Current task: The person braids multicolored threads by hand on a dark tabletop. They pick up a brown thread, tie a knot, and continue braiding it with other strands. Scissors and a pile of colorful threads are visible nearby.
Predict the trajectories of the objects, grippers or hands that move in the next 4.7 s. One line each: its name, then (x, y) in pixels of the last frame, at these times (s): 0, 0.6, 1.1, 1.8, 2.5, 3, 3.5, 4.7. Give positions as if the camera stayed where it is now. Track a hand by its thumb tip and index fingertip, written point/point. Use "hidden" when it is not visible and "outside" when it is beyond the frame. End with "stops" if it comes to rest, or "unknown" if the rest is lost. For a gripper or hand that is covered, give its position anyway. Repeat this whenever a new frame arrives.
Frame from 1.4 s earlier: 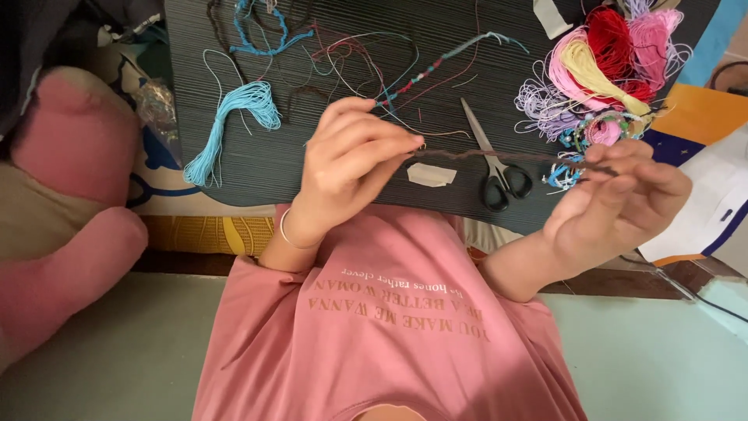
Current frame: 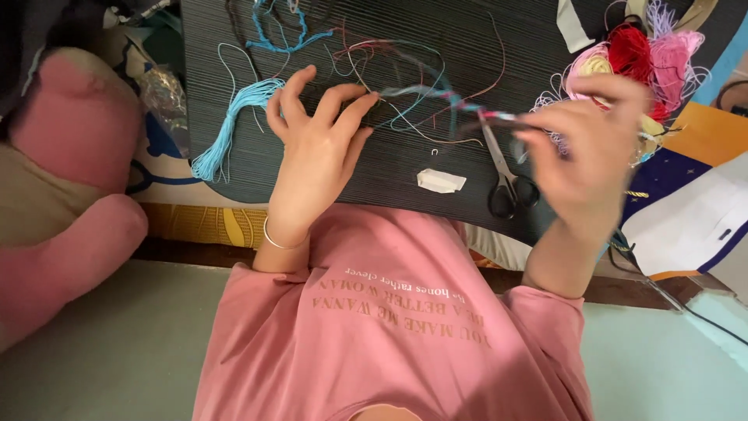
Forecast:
blue and red braided bracelet: (465, 106) (463, 163) (417, 140) (417, 164) (409, 162) (417, 146) (529, 19) (515, 22)
brown braided cord: (526, 120) (511, 113) (465, 124) (397, 112) (405, 148) (429, 143) (608, 30) (467, 86)
brown braided cord: (336, 98) (336, 98) (336, 98) (336, 98) (336, 98) (336, 98) (336, 98) (286, 162)
left hand: (363, 121)/(372, 95) (457, 233)/(480, 175) (441, 157)/(460, 136) (400, 116)/(422, 96) (379, 98)/(393, 96) (370, 96)/(376, 102) (373, 63)/(383, 4) (315, 125)/(346, 113)
right hand: (523, 125)/(527, 117) (517, 165)/(518, 160) (448, 186)/(447, 184) (450, 189)/(444, 194) (457, 192)/(447, 189) (474, 176)/(466, 193) (622, 35)/(617, 27) (447, 92)/(439, 81)

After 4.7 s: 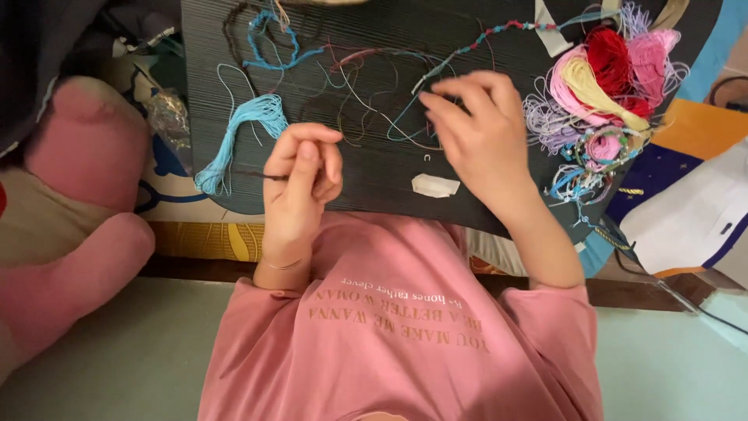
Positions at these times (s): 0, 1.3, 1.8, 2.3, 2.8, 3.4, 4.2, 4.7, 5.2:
brown braided cord: (450, 99) (404, 149) (407, 173) (402, 180) (404, 158) (403, 165) (407, 165) (410, 165) (408, 159)
brown braided cord: (278, 177) (346, 176) (343, 172) (356, 160) (359, 166) (388, 172) (398, 175) (400, 176) (398, 170)
left hand: (308, 142)/(337, 130) (408, 159)/(419, 161) (382, 145)/(416, 144) (385, 151)/(400, 149) (346, 132)/(358, 127) (342, 122)/(349, 113) (324, 143)/(331, 145) (325, 142)/(339, 144) (324, 141)/(342, 137)
right hand: (432, 105)/(424, 96) (437, 196)/(435, 195) (439, 198)/(435, 194) (458, 187)/(450, 193) (472, 183)/(473, 175) (463, 165)/(461, 166) (508, 193)/(515, 191) (514, 187)/(518, 181) (524, 177)/(520, 177)

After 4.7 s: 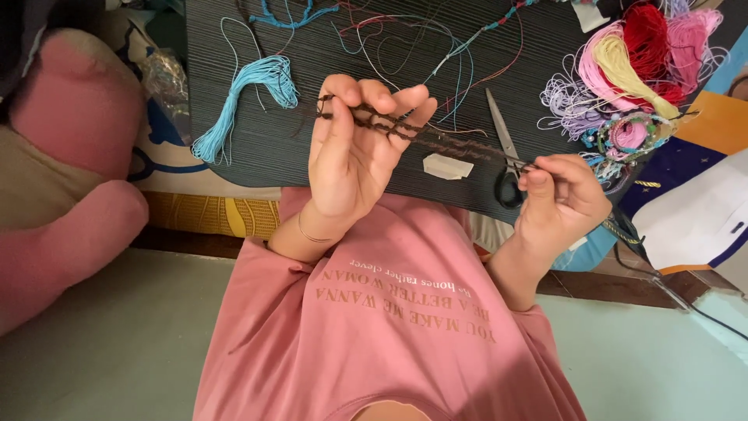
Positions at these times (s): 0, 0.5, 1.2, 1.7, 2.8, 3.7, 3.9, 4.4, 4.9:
blue and red braided bracelet: (510, 14) (510, 14) (510, 14) (510, 14) (510, 14) outside outside outside outside
brown braided cord: (430, 136) (428, 130) (430, 194) (437, 203) (237, 157) (306, 111) (321, 96) (312, 100) (289, 109)
brown braided cord: (423, 144) (421, 137) (421, 193) (427, 201) (231, 165) (374, 34) stops
tangle of loose colored threads: (411, 56) (411, 56) (411, 56) (411, 56) (411, 56) (411, 56) (411, 56) (411, 56) (356, 37)
left hand: (342, 103)/(358, 105) (339, 103)/(361, 98) (339, 181)/(364, 156) (340, 184)/(372, 159) (266, 155)/(282, 163) (388, 100)/(425, 66) (391, 81)/(423, 54) (318, 71)/(343, 61) (306, 89)/(328, 69)
right hand: (538, 167)/(540, 161) (549, 157)/(542, 157) (585, 234)/(587, 226) (589, 242)/(590, 243) (519, 204)/(519, 200) (515, 28)/(501, 2) (516, 3)/outside (464, 71)/(495, 35) (392, 108)/(380, 73)

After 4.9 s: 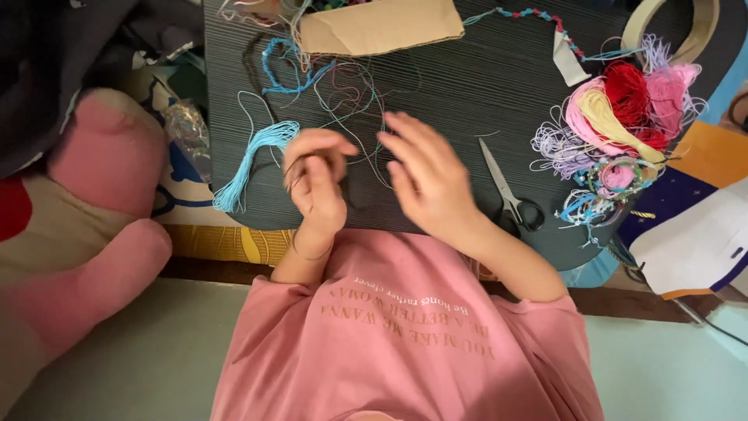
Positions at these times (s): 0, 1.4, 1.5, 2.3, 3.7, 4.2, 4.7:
brown braided cord: (298, 175) (454, 169) (452, 167) (420, 213) (434, 269) stops
tangle of loose colored threads: (356, 105) (364, 133) stops
left hand: (313, 160)/(332, 136) (406, 177)/(416, 171) (404, 169)/(407, 168) (423, 232)/(404, 192) (465, 279)/(464, 273) (463, 270)/(464, 267) (463, 271)/(465, 264)
right hand: (392, 164)/(379, 135) (522, 169)/(512, 160) (528, 174)/(511, 159) (434, 217)/(431, 217) (474, 293)/(491, 296) (466, 261)/(470, 256) (470, 264)/(478, 258)

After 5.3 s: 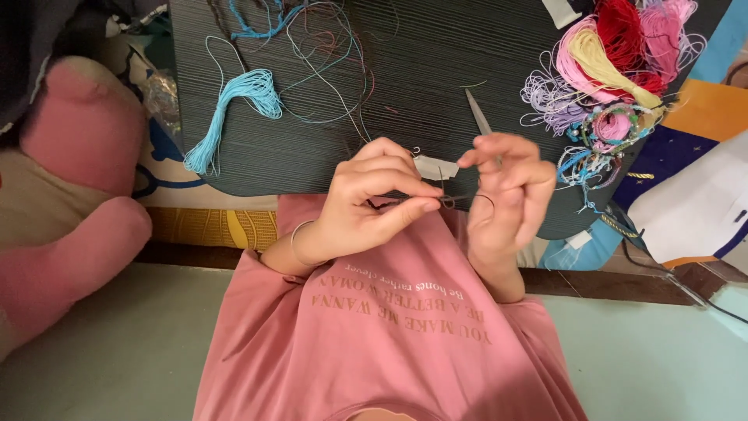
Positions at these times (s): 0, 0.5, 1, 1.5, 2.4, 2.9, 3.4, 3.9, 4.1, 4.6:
brown braided cord: (409, 199) (425, 205) (406, 200) (451, 232) (441, 205) (456, 177) (443, 152) stops
left hand: (436, 202)/(436, 195) (440, 209)/(444, 203) (425, 202)/(425, 198) (438, 232)/(447, 224) (455, 205)/(453, 200) (453, 178)/(453, 172) (439, 147)/(442, 149) (441, 162)/(442, 160) stops
right hand: (511, 190)/(496, 186) (494, 200)/(490, 203) (603, 239)/(585, 240) (482, 250)/(491, 230) (473, 217)/(479, 211) (470, 181)/(472, 176) (456, 150)/(457, 149) (474, 155)/(481, 158) (457, 157)/(465, 163) (453, 158)/(454, 160)

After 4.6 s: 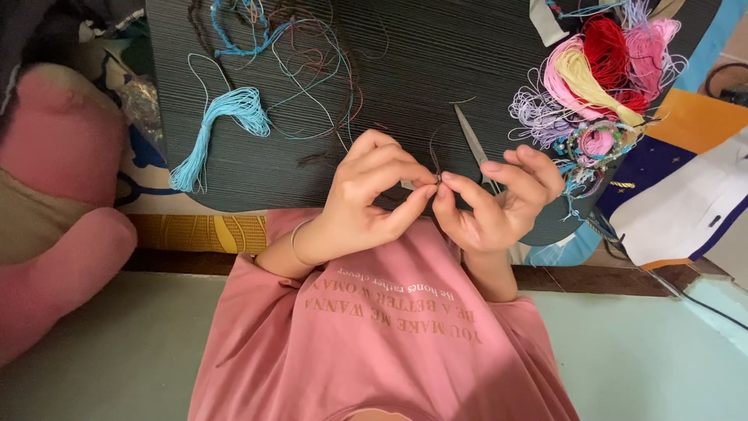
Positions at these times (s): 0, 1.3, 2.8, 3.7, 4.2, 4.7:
brown braided cord: (436, 179) (436, 175) (444, 189) (443, 208) (445, 196) (450, 206)
left hand: (433, 183)/(437, 183) (435, 183)/(437, 176) (438, 184)/(437, 183) (444, 211)/(449, 199) (436, 199)/(445, 191) (448, 206)/(457, 201)
right hand: (446, 179)/(447, 180) (445, 174)/(451, 171) (560, 245)/(541, 218) (462, 215)/(466, 206) (457, 200)/(463, 192) (472, 215)/(487, 205)

